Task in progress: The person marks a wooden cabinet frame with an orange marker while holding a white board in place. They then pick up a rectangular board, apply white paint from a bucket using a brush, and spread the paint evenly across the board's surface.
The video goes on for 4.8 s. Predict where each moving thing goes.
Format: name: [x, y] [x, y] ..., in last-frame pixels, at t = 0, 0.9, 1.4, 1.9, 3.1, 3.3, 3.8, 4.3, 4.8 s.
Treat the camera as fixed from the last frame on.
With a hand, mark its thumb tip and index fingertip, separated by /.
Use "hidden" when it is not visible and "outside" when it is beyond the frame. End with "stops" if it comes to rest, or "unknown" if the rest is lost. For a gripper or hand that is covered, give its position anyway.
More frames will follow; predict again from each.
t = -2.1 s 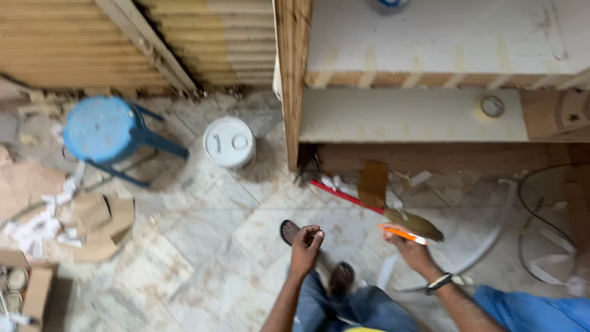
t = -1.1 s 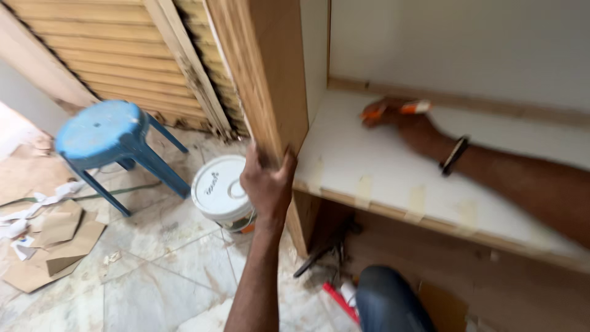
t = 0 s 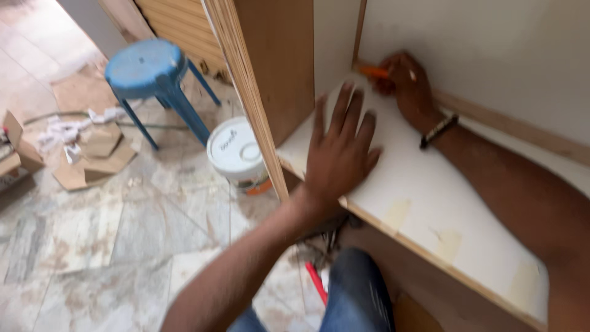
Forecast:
orange and white marker pen: [380, 73] [376, 74] [368, 83] [366, 83] [363, 80] stops
white rectangular laminate sheet: [335, 44] [335, 44] [335, 44] [335, 44] [335, 44] [335, 44] [333, 30] [351, 4] [335, 1]
left hand: [378, 151]/[368, 117] [365, 124]/[353, 97] [364, 125]/[352, 98] [366, 126]/[353, 98] [367, 126]/[352, 99] [366, 126]/[352, 99] [364, 124]/[351, 93] [328, 76]/[337, 42] [326, 72]/[338, 25]
right hand: [391, 68]/[382, 72] [381, 76]/[374, 74] [369, 93]/[372, 79] stops

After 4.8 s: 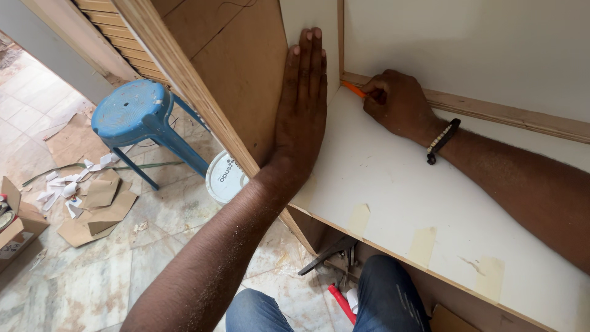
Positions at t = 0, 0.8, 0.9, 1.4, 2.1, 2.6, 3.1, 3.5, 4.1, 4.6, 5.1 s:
orange and white marker pen: [357, 90] [356, 89] [356, 91] [355, 90] [365, 81] [355, 84] [356, 84] [354, 83] [355, 80] [359, 81] [353, 83]
white rectangular laminate sheet: [313, 18] [313, 17] [313, 18] [312, 17] [315, 20] [315, 18] [316, 18] [314, 27] [318, 30] [323, 25] [316, 31]
left hand: [316, 95]/[321, 44] [317, 97]/[323, 42] [317, 96]/[323, 42] [317, 97]/[318, 45] [318, 100]/[319, 49] [324, 100]/[325, 53] [328, 92]/[326, 50] [326, 92]/[323, 53] [328, 94]/[325, 56] [332, 89]/[330, 52] [325, 89]/[322, 51]
right hand: [366, 102]/[368, 92] [366, 100]/[367, 93] [367, 101]/[367, 94] [366, 100]/[366, 92] [378, 94]/[376, 78] [361, 92]/[364, 85] [362, 92]/[365, 88] [359, 91]/[360, 85] stops

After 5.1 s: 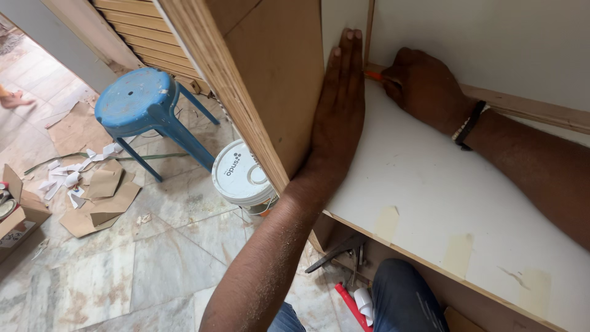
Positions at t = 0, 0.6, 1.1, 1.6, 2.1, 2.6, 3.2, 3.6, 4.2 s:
orange and white marker pen: [377, 76] [378, 75] [408, 62] outside outside outside outside outside outside
white rectangular laminate sheet: [346, 17] [345, 18] [347, 11] outside outside [345, 57] [345, 47] [347, 46] [343, 54]
left hand: [351, 81]/[351, 39] [351, 85]/[352, 42] [353, 84]/[355, 40] [364, 56]/[364, 50] [368, 67]/[367, 58] outside outside outside outside
right hand: [384, 87]/[384, 82] [387, 84]/[387, 81] [408, 48]/[397, 25] outside outside outside outside outside outside

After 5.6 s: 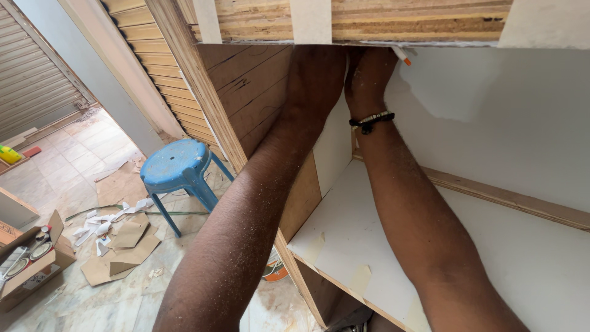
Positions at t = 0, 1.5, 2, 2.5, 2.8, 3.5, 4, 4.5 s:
orange and white marker pen: [402, 55] [386, 72] hidden hidden hidden [386, 137] [379, 151] [377, 152]
white rectangular laminate sheet: [334, 143] [340, 89] [344, 127] [348, 127] [348, 125] [347, 143] [345, 152] [343, 157]
left hand: [332, 59]/[328, 58] [347, 116]/[318, 83] [337, 122]/[327, 113] [331, 104]/[338, 92] [337, 101]/[335, 94] [334, 96]/[336, 88] [337, 104]/[338, 95] [341, 104]/[339, 93]

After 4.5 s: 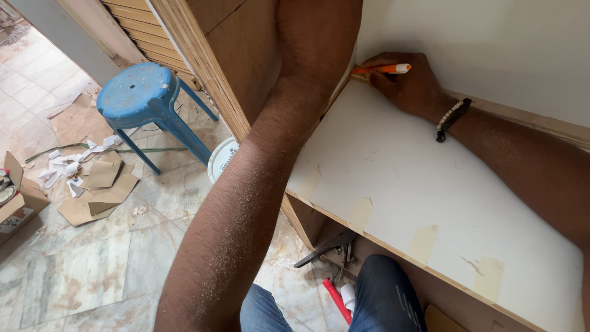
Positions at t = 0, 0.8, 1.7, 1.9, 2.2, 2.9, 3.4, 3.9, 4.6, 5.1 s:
orange and white marker pen: [383, 69] [388, 69] [410, 49] [406, 49] [389, 61] [382, 48] outside outside outside [374, 11]
white rectangular laminate sheet: [347, 74] [348, 66] [352, 33] [358, 32] [353, 32] [351, 18] [345, 25] [340, 18] [365, 27] [347, 11]
left hand: outside outside [344, 12]/[324, 1] [349, 9]/outside [336, 15]/[313, 8] outside/[320, 10] [322, 3]/[311, 24] [322, 21]/[309, 29] [332, 17]/[316, 26] [330, 3]/[318, 18]
right hand: [371, 76]/[363, 69] [375, 73]/[368, 69] [391, 55]/[386, 68] [391, 52]/[381, 40] [386, 66]/[376, 30] [384, 62]/[376, 23] outside outside outside [367, 43]/[395, 29]

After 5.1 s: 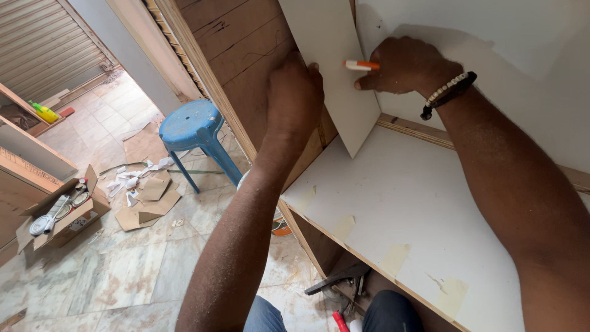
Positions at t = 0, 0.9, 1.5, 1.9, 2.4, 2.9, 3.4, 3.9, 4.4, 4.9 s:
orange and white marker pen: [363, 65] [342, 67] [346, 64] [348, 51] [350, 43] [376, 46] [372, 35] [377, 84] [368, 78] [353, 46]
white rectangular laminate sheet: [336, 66] [336, 82] [332, 68] [330, 66] [331, 65] [358, 78] [354, 85] [356, 93] [352, 91] [349, 95]
left hand: [317, 63]/[310, 72] [312, 59]/[302, 62] outside outside/[284, 3] outside [305, 10]/[294, 12] [303, 25]/[295, 29] [300, 27]/[294, 32] [297, 31]/[293, 36] [298, 16]/[295, 22]
right hand: [357, 89]/[383, 79] [337, 81]/[358, 46] [341, 89]/[364, 65] [327, 77]/[355, 47] [329, 77]/[355, 48] [367, 72]/[406, 68] [361, 64]/[396, 58] [369, 106]/[410, 114] [365, 97]/[401, 97] [340, 72]/[357, 23]

